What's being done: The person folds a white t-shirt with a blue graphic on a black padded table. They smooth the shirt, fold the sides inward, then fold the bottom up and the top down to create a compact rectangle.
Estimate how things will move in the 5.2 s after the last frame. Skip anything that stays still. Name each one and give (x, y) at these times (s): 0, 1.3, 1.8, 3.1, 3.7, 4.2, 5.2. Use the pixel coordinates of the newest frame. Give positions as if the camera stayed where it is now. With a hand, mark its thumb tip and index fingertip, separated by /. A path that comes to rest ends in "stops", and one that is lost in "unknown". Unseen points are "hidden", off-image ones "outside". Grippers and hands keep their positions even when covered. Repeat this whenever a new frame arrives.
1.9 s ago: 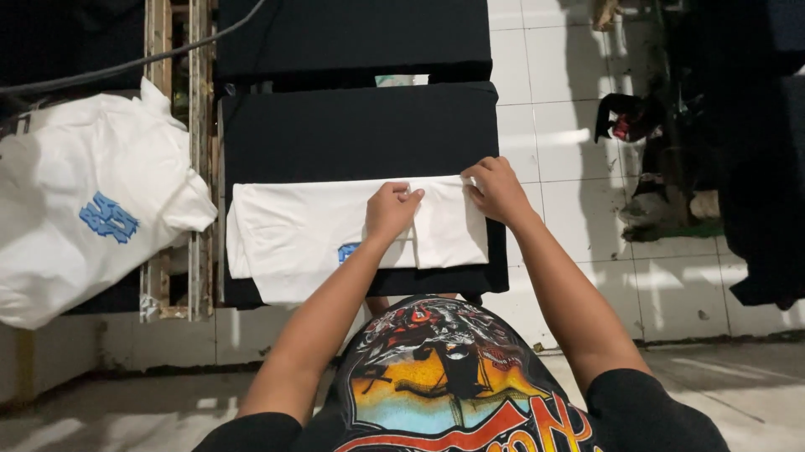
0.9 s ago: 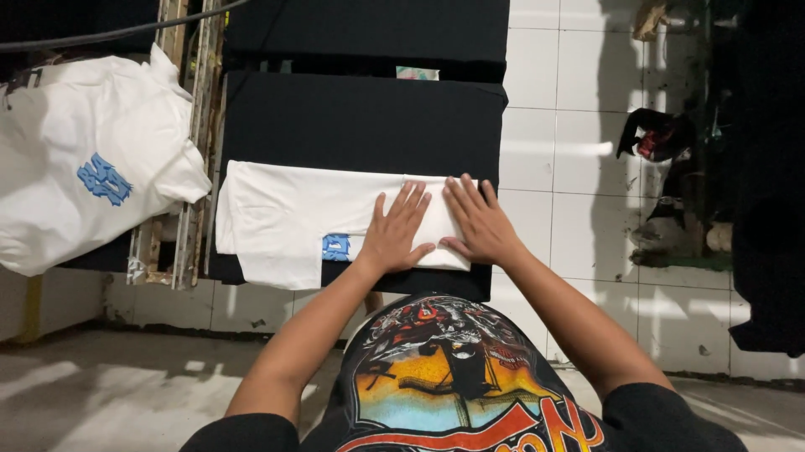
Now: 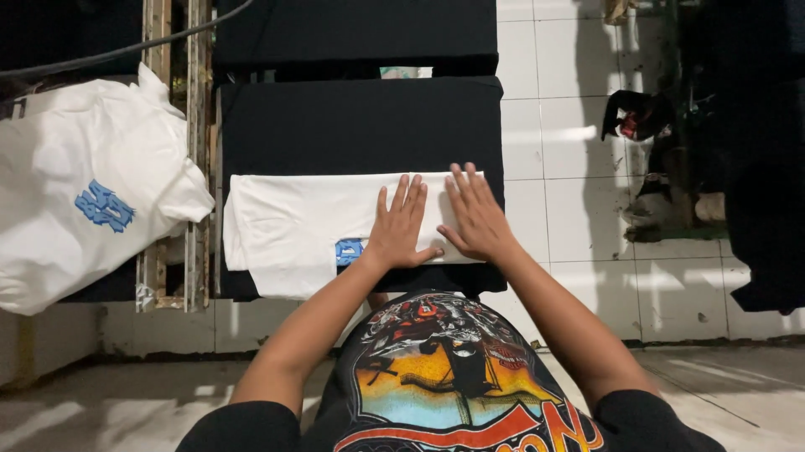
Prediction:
folded white t-shirt with blue graphic: (355, 223) (351, 221) (339, 228) (344, 226) (335, 232) (334, 228) (347, 225)
left hand: (444, 253)/(426, 188) (298, 295)/(288, 258) (283, 296)/(289, 263) (262, 299)/(268, 291) (290, 303)/(270, 288) (252, 292)/(263, 283) (252, 231)/(251, 200)
right hand: (433, 230)/(446, 179) (329, 295)/(327, 286) (317, 292)/(312, 283) (334, 290)/(325, 282) (308, 295)/(304, 295) (318, 268)/(314, 261) (318, 222)/(307, 194)

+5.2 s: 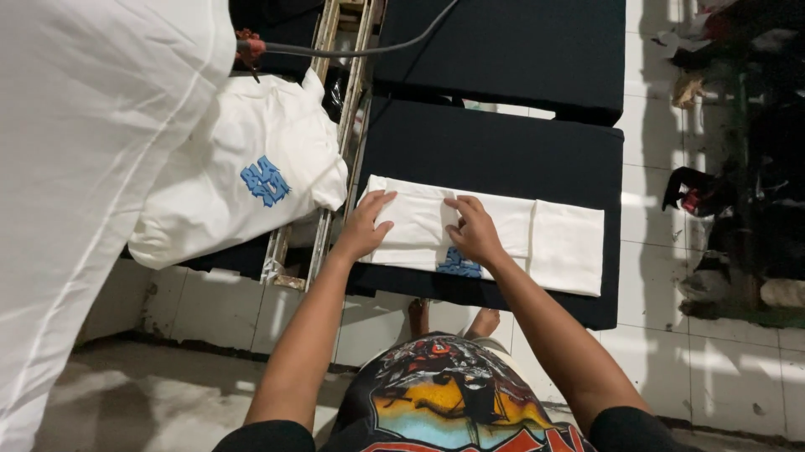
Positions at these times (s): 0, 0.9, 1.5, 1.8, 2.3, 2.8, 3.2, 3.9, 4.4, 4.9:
left hand: (391, 225)/(396, 196) (418, 223)/(410, 188) (416, 226)/(405, 187) (417, 224)/(404, 188) (418, 217)/(405, 183) (411, 218)/(405, 185) (414, 224)/(402, 184) (419, 228)/(404, 188) (432, 244)/(424, 204) (515, 269)/(518, 244)
right hand: (450, 228)/(445, 201) (412, 253)/(429, 207) (411, 254)/(423, 207) (411, 255)/(422, 209) (419, 261)/(430, 212) (400, 256)/(414, 205) (413, 247)/(426, 202) (413, 251)/(428, 204) (498, 236)/(509, 216) (581, 250)/(607, 244)

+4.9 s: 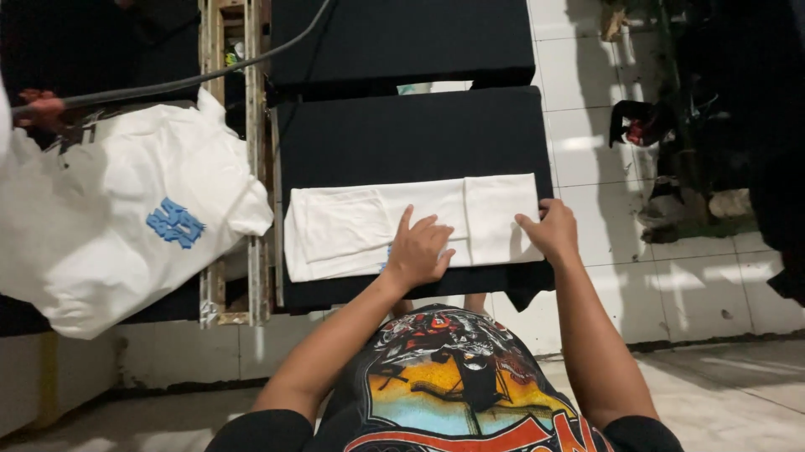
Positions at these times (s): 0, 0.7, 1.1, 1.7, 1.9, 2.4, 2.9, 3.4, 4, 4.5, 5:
folded white t-shirt with blue graphic: (415, 226) (416, 223) (414, 217) (405, 221) (397, 223) (370, 221) (346, 232) (353, 223) (398, 220) (419, 225) (418, 222)
left hand: (454, 254)/(452, 228) (536, 246)/(507, 233) (565, 228)/(517, 223) (502, 245)/(495, 239) (480, 245)/(473, 251) (368, 253)/(366, 236) (305, 263)/(306, 262) (338, 251)/(346, 249) (491, 246)/(482, 245) (534, 250)/(524, 245) (506, 246)/(500, 234)
right hand: (516, 219)/(542, 207) (549, 195)/(523, 179) (528, 185)/(519, 187) (499, 184)/(496, 181) (477, 177)/(471, 173) (366, 179)/(366, 169) (298, 205)/(302, 194) (335, 178)/(339, 165) (491, 167)/(490, 164) (533, 176)/(524, 161) (523, 226)/(520, 194)

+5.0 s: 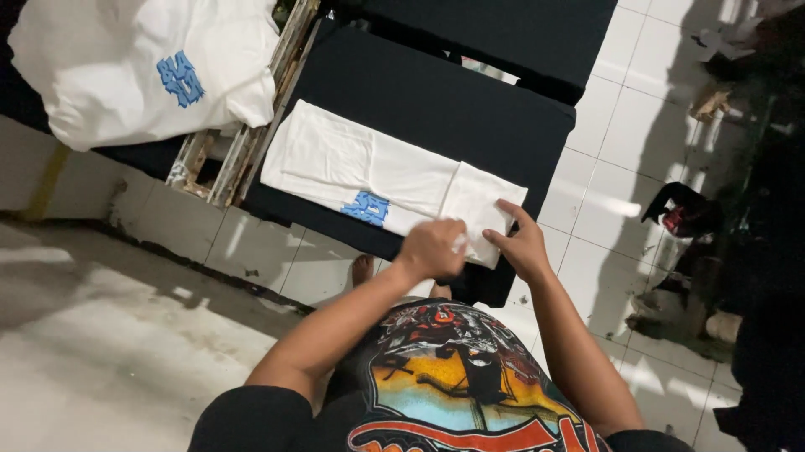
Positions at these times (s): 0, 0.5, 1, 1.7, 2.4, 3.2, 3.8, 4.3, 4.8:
folded white t-shirt with blue graphic: (392, 183) (385, 180) (360, 167) (294, 148) (338, 170) (331, 166) (321, 160) (339, 165) (334, 163)
left hand: (458, 241)/(458, 228) (382, 217)/(392, 179) (378, 221)/(386, 180) (308, 180)/(302, 137) (339, 204)/(341, 183) (305, 185)/(299, 176) (300, 195)/(302, 188) (327, 165)/(320, 119) (328, 184)/(330, 133)
right hand: (486, 232)/(500, 203) (482, 227)/(502, 178) (409, 192)/(433, 133) (283, 155)/(295, 106) (307, 118)/(298, 106) (309, 115)/(314, 109) (367, 145)/(373, 142) (396, 155)/(409, 133) (354, 226)/(371, 180)

